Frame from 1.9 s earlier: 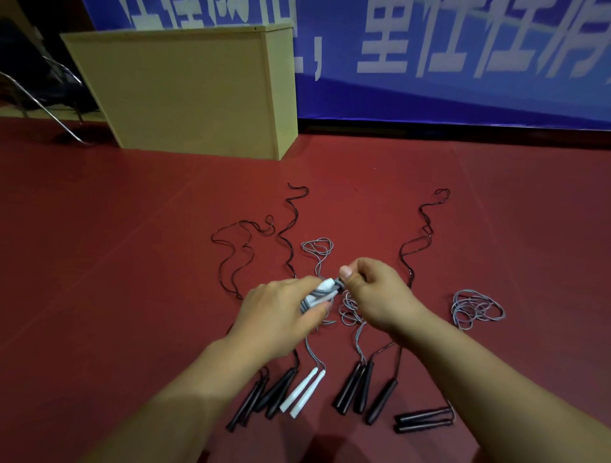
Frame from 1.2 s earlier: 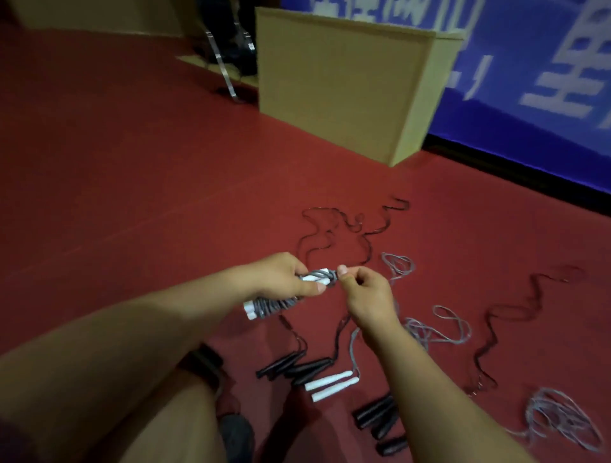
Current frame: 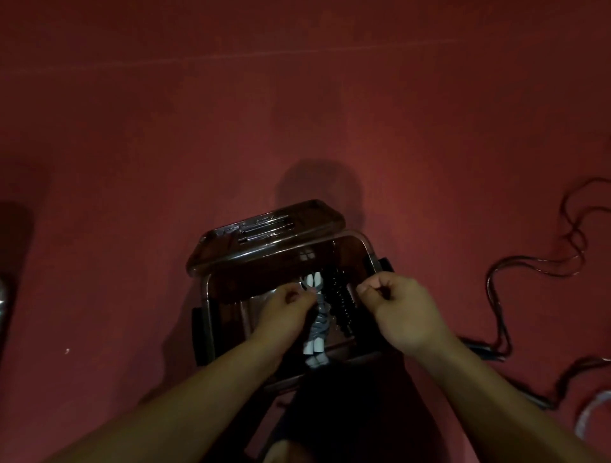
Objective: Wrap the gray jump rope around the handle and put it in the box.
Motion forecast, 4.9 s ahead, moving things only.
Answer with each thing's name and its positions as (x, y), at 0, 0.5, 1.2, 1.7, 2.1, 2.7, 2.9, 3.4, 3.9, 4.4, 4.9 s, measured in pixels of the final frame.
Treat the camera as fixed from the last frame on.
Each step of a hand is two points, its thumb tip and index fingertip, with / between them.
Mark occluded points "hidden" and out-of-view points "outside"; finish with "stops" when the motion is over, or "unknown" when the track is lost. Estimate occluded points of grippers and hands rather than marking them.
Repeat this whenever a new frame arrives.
coiled jump rope with white handles: (317, 315) (316, 279) stops
left hand: (315, 288)/(314, 289) (594, 399)/(578, 390) outside outside outside outside outside outside outside outside outside
right hand: (359, 283)/(359, 298) outside outside outside outside outside outside outside outside outside outside

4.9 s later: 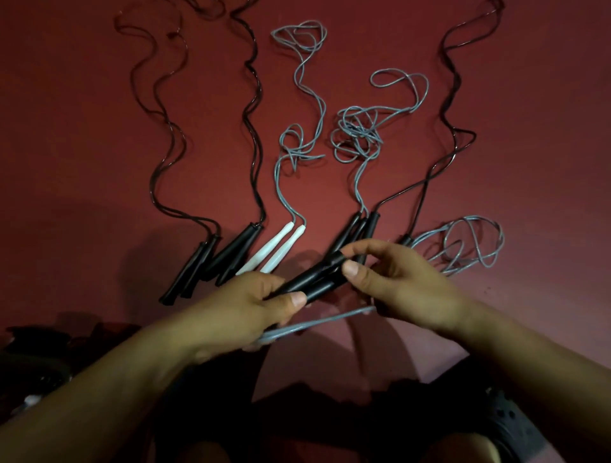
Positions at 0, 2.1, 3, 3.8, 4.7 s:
gray jump rope with black handles: (305, 284) (332, 296) (304, 256) (319, 297) (335, 296)
left hand: (303, 295)/(285, 319) (324, 325)/(332, 326) (301, 266)/(300, 270) (312, 312)/(305, 306) (323, 305)/(335, 296)
right hand: (343, 261)/(338, 259) (386, 279)/(396, 290) (347, 309)/(357, 314) (346, 257)/(340, 268) (333, 229)/(350, 205)

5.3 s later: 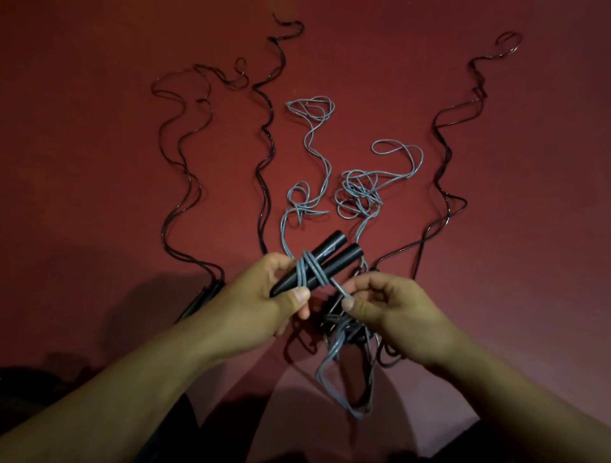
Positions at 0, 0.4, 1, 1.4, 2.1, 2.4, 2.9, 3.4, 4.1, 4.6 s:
gray jump rope with black handles: (311, 270) (298, 257) (322, 219) (263, 216) (284, 261) (288, 261) (240, 255) (280, 298) (301, 294) (264, 251)
left hand: (303, 290)/(311, 271) (296, 275)/(311, 258) (326, 233)/(341, 230) (264, 228)/(274, 225) (286, 269)/(300, 272) (296, 270)/(311, 276) (242, 261)/(252, 276) (281, 308)/(280, 310) (294, 309)/(318, 312) (264, 260)/(264, 276)
right hand: (342, 304)/(341, 297) (352, 306)/(340, 299) (329, 267)/(338, 262) (377, 238)/(389, 251) (365, 240)/(356, 249) (304, 300)/(295, 290) (314, 305)/(328, 321) (293, 284)/(298, 291) (302, 275)/(315, 262) (296, 289)/(307, 304)

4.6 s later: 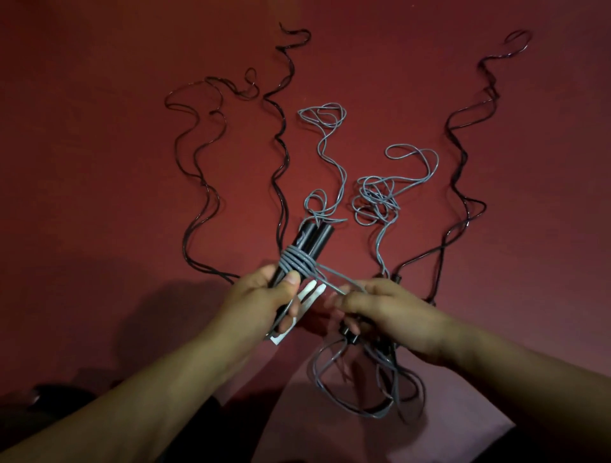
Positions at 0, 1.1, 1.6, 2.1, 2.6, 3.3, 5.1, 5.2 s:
gray jump rope with black handles: (295, 265) (293, 281) (340, 325) (334, 284) (303, 257) (293, 276) (366, 261) (369, 255)
left hand: (295, 274)/(297, 290) (289, 291)/(288, 305) (329, 336)/(331, 339) (330, 304)/(329, 312) (300, 272)/(302, 292) (288, 292)/(290, 311) unknown
right hand: (329, 302)/(342, 317) (325, 310)/(350, 314) (341, 260)/(354, 265) (350, 286)/(358, 302) (347, 298)/(350, 311) (347, 300)/(323, 302) (351, 294)/(348, 301) (349, 290)/(353, 301)

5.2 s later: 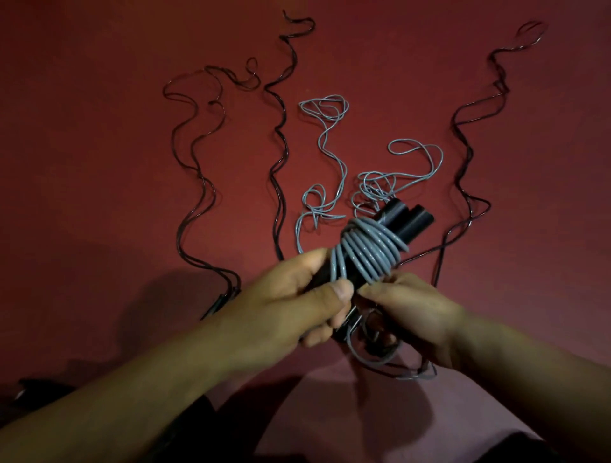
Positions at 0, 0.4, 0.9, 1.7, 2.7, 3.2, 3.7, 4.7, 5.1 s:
gray jump rope with black handles: (363, 256) (324, 239) (285, 246) (316, 290) (357, 270) (303, 252) (284, 270) (329, 334) (363, 348)
left hand: (348, 283)/(362, 280) (326, 265)/(317, 280) (284, 264)/(279, 283) (312, 306)/(308, 296) (336, 307)/(346, 303) (296, 279)/(299, 292) (279, 292)/(278, 293) (322, 347)/(322, 328) (338, 364)/(317, 360)
right hand: (342, 292)/(346, 302) (337, 279)/(342, 281) (337, 305)/(342, 319) (324, 277)/(331, 287) (349, 296)/(355, 306) (332, 295)/(328, 319) (325, 300)/(346, 328) (317, 289)/(333, 311) (342, 293)/(356, 300)

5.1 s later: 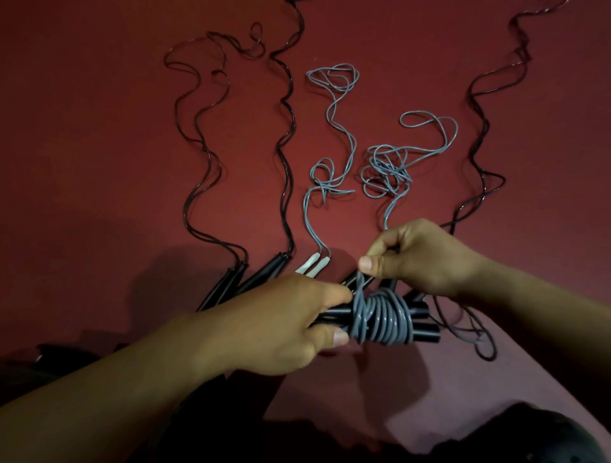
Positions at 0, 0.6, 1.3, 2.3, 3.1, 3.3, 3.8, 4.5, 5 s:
gray jump rope with black handles: (374, 317) (362, 259) (319, 244) (306, 291) (381, 344) (401, 320) (328, 225) (312, 278) (352, 321)
left hand: (350, 332)/(329, 327) (348, 290)/(342, 292) (306, 264)/(307, 257) (289, 303)/(282, 289) (359, 342)/(364, 324) (357, 330)/(361, 313) (314, 250)/(315, 262) (304, 294)/(288, 294) (331, 319)/(335, 320)
right hand: (354, 264)/(367, 272) (356, 279)/(363, 301) (330, 294)/(342, 315) (332, 267)/(332, 283) (362, 259)/(371, 261) (360, 265)/(371, 270) (334, 283)/(364, 317) (333, 291)/(336, 297) (336, 273)/(343, 270)

